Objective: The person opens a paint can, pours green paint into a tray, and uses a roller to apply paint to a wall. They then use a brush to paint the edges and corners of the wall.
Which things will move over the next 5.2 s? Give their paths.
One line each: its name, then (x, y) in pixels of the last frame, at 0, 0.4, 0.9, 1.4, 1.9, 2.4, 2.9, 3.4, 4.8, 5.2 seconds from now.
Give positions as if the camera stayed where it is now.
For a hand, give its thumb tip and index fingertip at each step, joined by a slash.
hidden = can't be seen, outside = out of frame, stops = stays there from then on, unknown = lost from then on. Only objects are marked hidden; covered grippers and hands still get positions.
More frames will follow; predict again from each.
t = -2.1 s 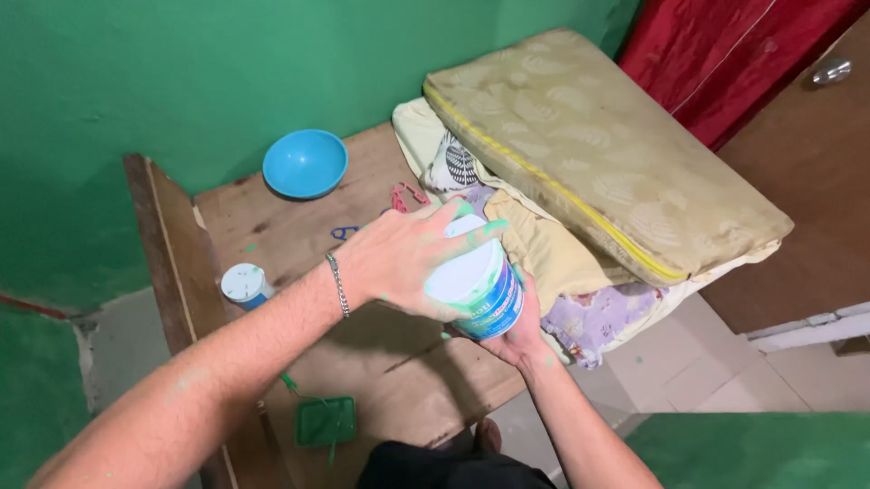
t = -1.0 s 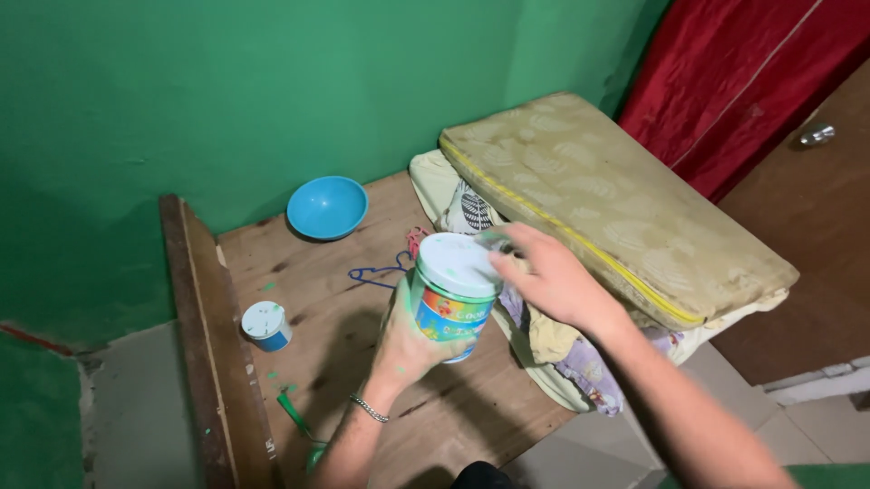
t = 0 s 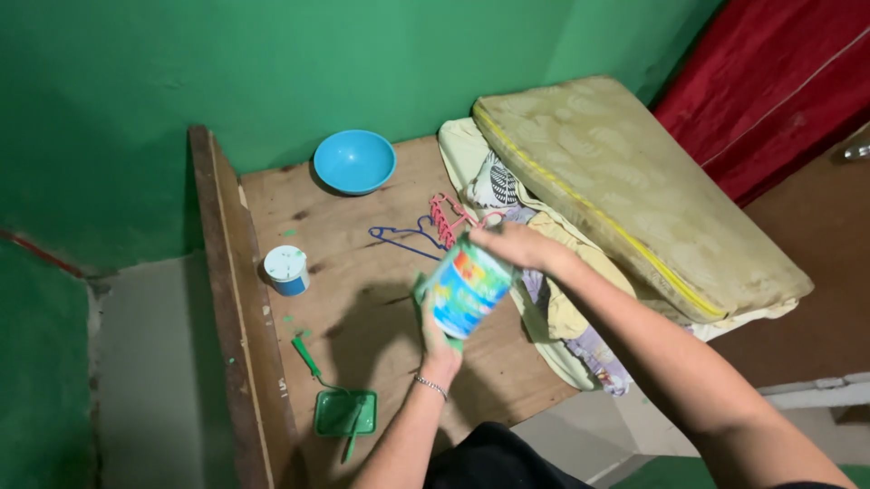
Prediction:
paint can with blue label: (469, 287) (438, 262) (435, 256) (415, 249) (413, 250) (418, 244) (422, 249) (408, 242) (396, 253) (411, 248)
white outer can lid: (489, 247) (474, 233) (472, 226) (414, 200) (417, 191) (428, 179) (429, 187) (419, 185) (396, 201) (412, 190)
left hand: (427, 291)/(431, 274) (433, 295)/(377, 248) (430, 291)/(374, 253) (374, 255)/(434, 243) (355, 249)/(422, 227) (366, 269)/(411, 244) (372, 276)/(409, 249) (367, 278)/(394, 240) (342, 261)/(406, 246) (358, 259)/(419, 240)
right hand: (472, 230)/(493, 245) (461, 202)/(447, 240) (464, 199)/(443, 211) (479, 200)/(457, 185) (476, 215)/(467, 187) (487, 200)/(471, 180) (489, 206)/(470, 188) (477, 212)/(461, 186) (436, 229)/(415, 196) (469, 209)/(442, 187)

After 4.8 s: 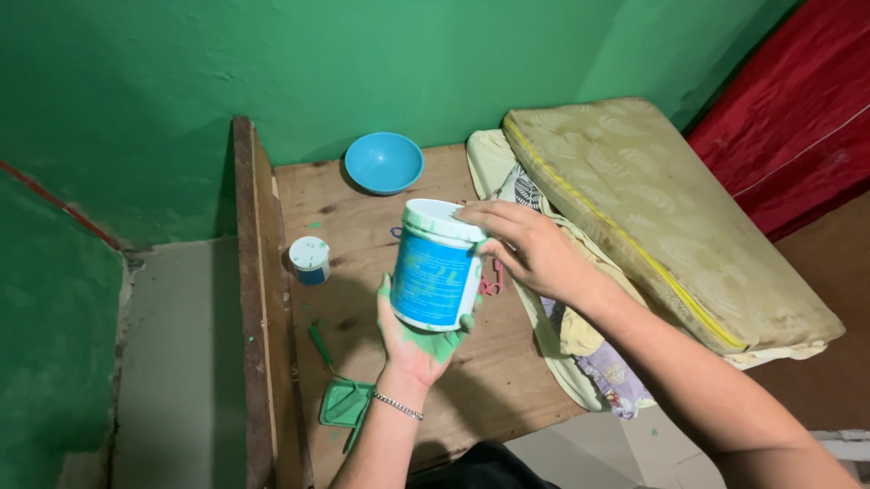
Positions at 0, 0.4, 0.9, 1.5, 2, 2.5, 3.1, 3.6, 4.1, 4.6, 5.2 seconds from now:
paint can with blue label: (438, 269) (454, 265) (460, 269) (466, 265) (459, 276) (466, 293) (455, 274) (459, 277) (452, 279) (460, 280) (463, 280)
white outer can lid: (444, 219) (462, 209) (469, 213) (481, 208) (489, 234) (510, 269) (472, 223) (476, 225) (473, 222) (478, 225) (481, 222)
left hand: (384, 273)/(446, 264) (401, 272)/(460, 258) (403, 277)/(461, 265) (410, 273)/(465, 261) (409, 288)/(442, 272) (422, 303)/(435, 278) (405, 286)/(451, 277) (409, 295)/(450, 275) (392, 285)/(459, 275) (401, 285)/(467, 281) (408, 292)/(465, 281)
right hand: (481, 247)/(463, 215) (513, 231)/(490, 208) (520, 234)/(496, 212) (530, 229)/(508, 212) (509, 258)/(494, 209) (501, 296)/(481, 235) (513, 242)/(494, 221) (519, 240)/(501, 225) (515, 240)/(499, 218) (510, 242)/(495, 217) (525, 239)/(504, 222)

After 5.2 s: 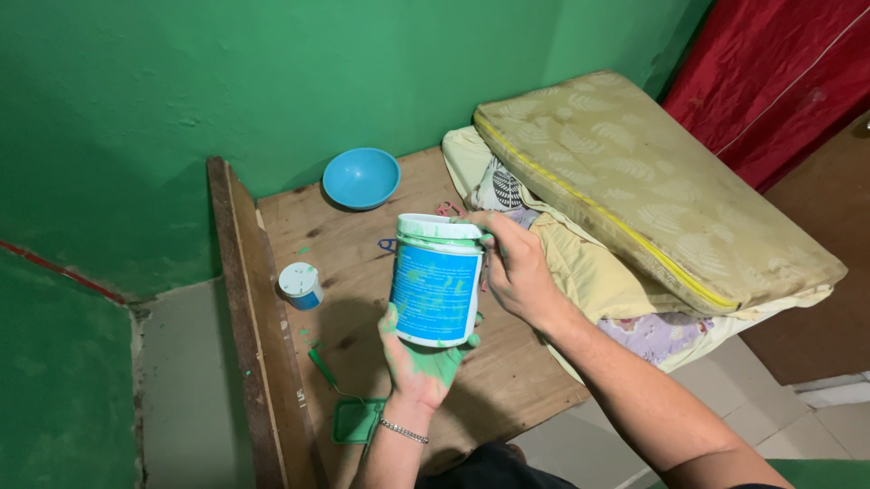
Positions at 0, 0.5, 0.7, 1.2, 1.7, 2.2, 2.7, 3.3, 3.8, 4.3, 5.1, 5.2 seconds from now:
paint can with blue label: (436, 284) (445, 321) (436, 327) (407, 356) (364, 373) (395, 361) (387, 359) (377, 351) (380, 342) (379, 334) (380, 318) (380, 318)
white outer can lid: (439, 225) (468, 209) (459, 236) (450, 298) (413, 314) (396, 318) (390, 333) (372, 318) stops
green-stained inner lid: hidden (460, 279) (446, 300) (406, 346) (362, 369) (401, 366) (394, 366) (377, 351) (382, 341) (380, 334) (381, 325) (381, 327)
left hand: (387, 302)/(442, 285) (385, 327)/(444, 304) (375, 323)/(425, 302) (379, 357)/(418, 336) (345, 368)/(368, 359) (369, 348)/(385, 344) (374, 332)/(369, 342) (366, 347)/(362, 340) (375, 329)/(365, 317) (369, 319)/(364, 311) (368, 326)/(367, 319) (374, 332)/(369, 327)
right hand: (489, 237)/(465, 223) (515, 178)/(501, 182) (509, 203)/(492, 215) (513, 278)/(496, 281) (472, 320)/(457, 319) (433, 338)/(423, 336) (423, 342)/(415, 335) (406, 312)/(398, 309) (396, 338)/(377, 349) (398, 332)/(372, 340) (413, 320)/(394, 325) (415, 320)/(395, 326)

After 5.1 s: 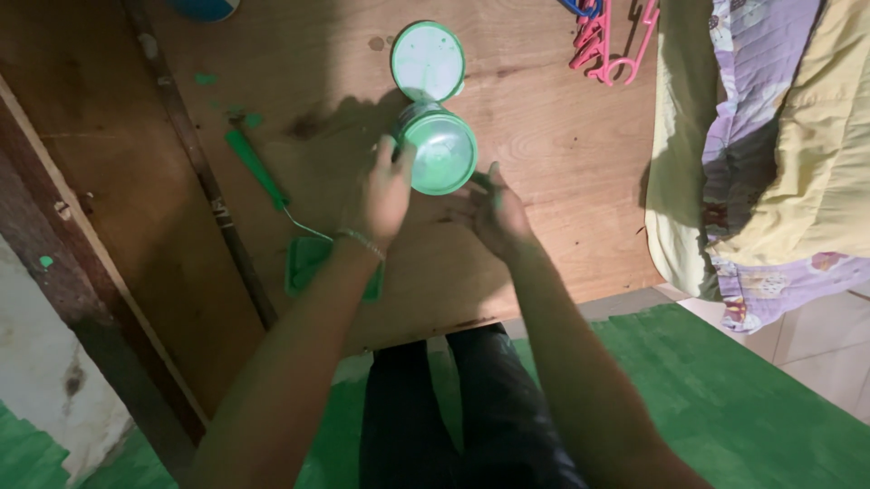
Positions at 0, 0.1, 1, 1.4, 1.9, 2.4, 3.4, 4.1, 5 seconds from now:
paint can with blue label: (436, 147) (436, 147) (426, 156) (426, 153) (427, 159) (467, 134) (573, 108) (470, 210) (481, 242)
green-stained inner lid: (439, 153) (438, 154) (446, 166) (356, 72) (386, 40) (406, 85) stops
green paint roller: (285, 209) (285, 209) (285, 209) (285, 209) (285, 209) (235, 172) (240, 200) (243, 204) (287, 132)
left hand: (410, 163)/(407, 147) (421, 175)/(411, 164) (443, 203)/(448, 175) (305, 79)/(311, 66) (356, 59)/(360, 46) (217, 141)/(155, 95) (245, 146)/(232, 147) (247, 161)/(249, 160) (258, 120)/(234, 119)
right hand: (498, 165)/(459, 172) (502, 166)/(460, 174) (458, 167)/(424, 161) (486, 156)/(414, 167) (460, 150)/(421, 150) (515, 127)/(462, 126) (603, 114)/(550, 106) (519, 198)/(469, 201) (530, 222)/(477, 226)

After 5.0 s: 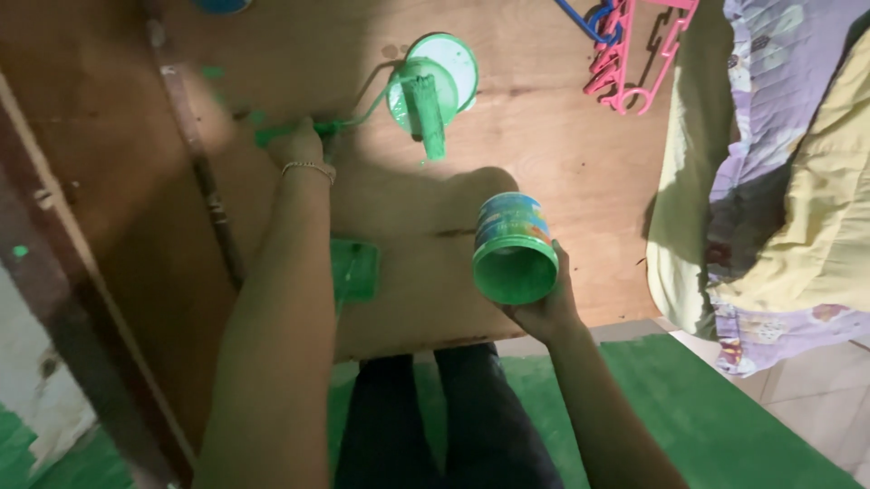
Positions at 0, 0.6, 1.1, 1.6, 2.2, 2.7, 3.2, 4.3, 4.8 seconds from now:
paint can with blue label: (514, 250) (513, 262) (498, 261) (506, 260) (504, 250) (483, 273) (441, 337) outside outside
small green brush: (347, 281) (347, 281) (400, 265) (401, 223) (447, 71) (619, 401) stops
green plastic paint tray: (348, 270) (348, 270) (348, 270) (348, 270) (348, 270) (348, 270) (348, 270) (530, 452) outside
left hand: (304, 115)/(279, 112) (353, 214)/(340, 214) (386, 306)/(384, 302) (373, 274)/(372, 262) (385, 78)/(384, 74) (442, 253)/(464, 216) (431, 399)/(409, 282) outside/(488, 468) outside
right hand: (560, 237)/(505, 237) (554, 249)/(507, 249) (532, 246)/(490, 249) (542, 247)/(500, 249) (544, 239)/(501, 240) (524, 256)/(481, 261) (540, 304)/(458, 340) (524, 480)/(518, 471) outside

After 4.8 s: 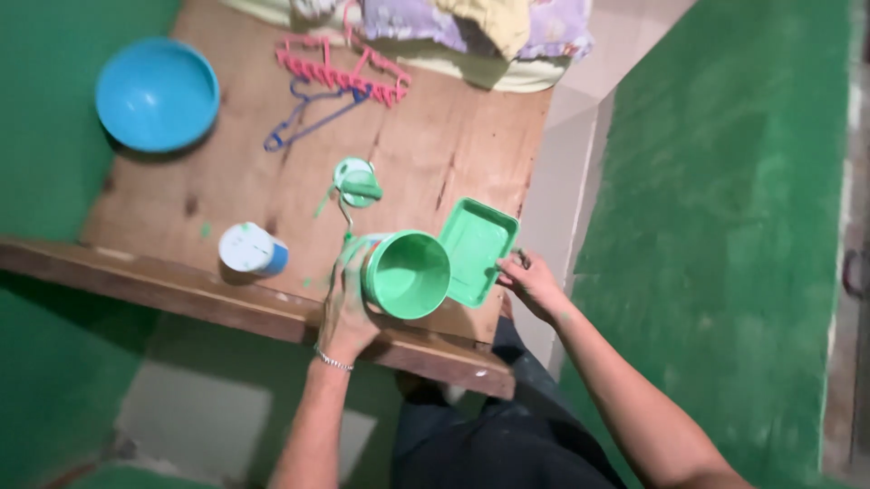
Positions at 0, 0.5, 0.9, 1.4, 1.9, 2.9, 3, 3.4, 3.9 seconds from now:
paint can with blue label: (401, 274) (449, 219) (470, 187) (491, 158) (487, 163) (491, 163) (492, 165) (485, 158) (465, 163)
green plastic paint tray: (474, 250) (516, 260) (532, 253) (549, 241) (534, 245) (528, 248) (528, 249) (533, 248) (533, 235)
left hand: (407, 303)/(364, 240) (414, 255)/(440, 168) (420, 223)/(478, 125) (421, 187)/(509, 93) (427, 183)/(508, 103) (431, 181)/(509, 108) (433, 186)/(508, 108) (430, 196)/(485, 82) (443, 218)/(433, 85)
right hand: (500, 261)/(503, 263) (547, 263)/(536, 262) (565, 257)/(542, 241) (583, 240)/(560, 236) (575, 245)/(547, 237) (572, 250)/(540, 242) (570, 247)/(542, 243) stops

